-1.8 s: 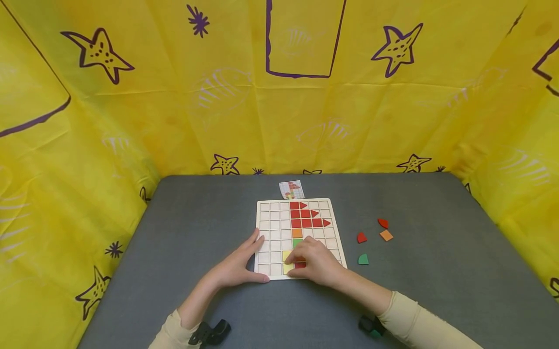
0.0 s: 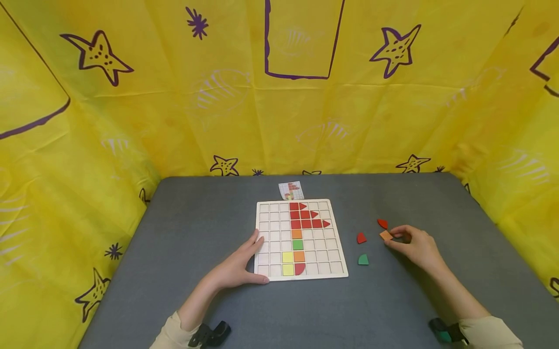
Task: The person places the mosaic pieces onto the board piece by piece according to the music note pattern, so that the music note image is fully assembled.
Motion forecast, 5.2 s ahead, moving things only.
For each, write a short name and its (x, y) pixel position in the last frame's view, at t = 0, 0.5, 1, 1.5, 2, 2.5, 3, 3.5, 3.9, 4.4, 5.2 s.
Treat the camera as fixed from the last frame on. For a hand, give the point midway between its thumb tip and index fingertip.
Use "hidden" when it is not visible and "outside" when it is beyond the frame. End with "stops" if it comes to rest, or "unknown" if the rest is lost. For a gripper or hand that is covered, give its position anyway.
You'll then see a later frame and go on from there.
orange square tile: (386, 236) (385, 237) (371, 237) (330, 244) (294, 254) (278, 258) stops
green quarter-circle tile: (363, 260) (363, 260) (363, 260) (363, 260) (363, 260) (363, 260) (363, 260) (363, 260) (363, 260) (363, 260) (354, 253)
right hand: (387, 239) (386, 240) (372, 240) (328, 248) (293, 258) (276, 262) (274, 260) (300, 257) (339, 259) (364, 266) (354, 258)

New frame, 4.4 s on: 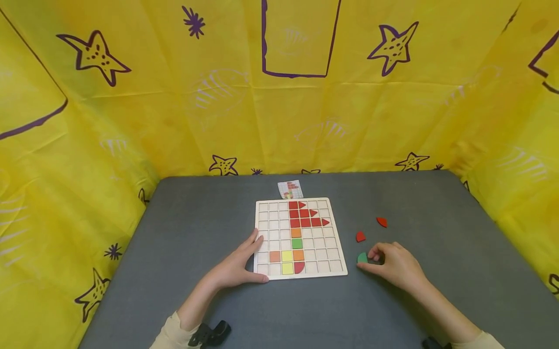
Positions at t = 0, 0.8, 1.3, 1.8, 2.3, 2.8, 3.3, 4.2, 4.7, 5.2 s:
green quarter-circle tile: (362, 258) (353, 252) (323, 250) (286, 259) (275, 268) stops
right hand: (363, 265) (354, 256) (325, 254) (287, 265) (276, 272) (272, 271) (280, 265) (359, 235) (357, 238) (365, 231)

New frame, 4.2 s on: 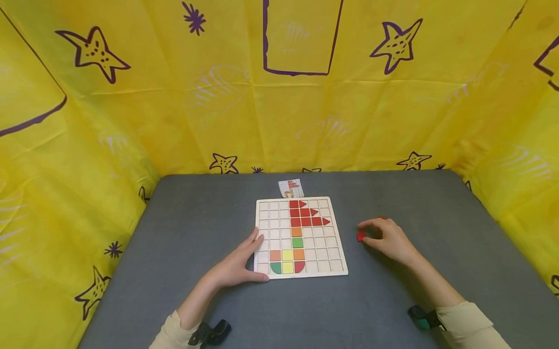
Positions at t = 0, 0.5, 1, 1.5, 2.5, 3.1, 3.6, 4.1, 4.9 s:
red quarter-circle tile: (383, 218) (383, 218) (383, 219) (383, 220) (354, 227) (297, 243) (287, 245) stops
right hand: (360, 235) (358, 238) (366, 230) (383, 223) (354, 230) (295, 248) (285, 246) stops

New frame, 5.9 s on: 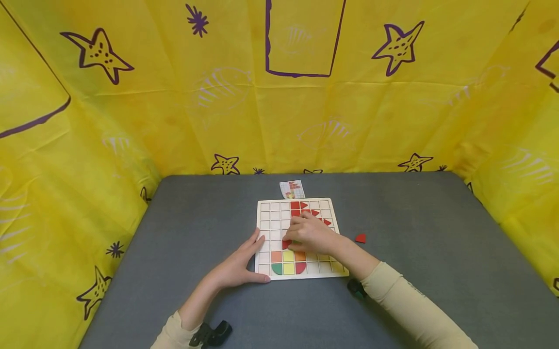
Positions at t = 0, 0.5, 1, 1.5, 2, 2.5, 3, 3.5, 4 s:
right hand: (282, 248) (282, 248) (282, 246) (283, 243) (284, 244) (289, 237) (349, 236) (362, 240) (358, 241)

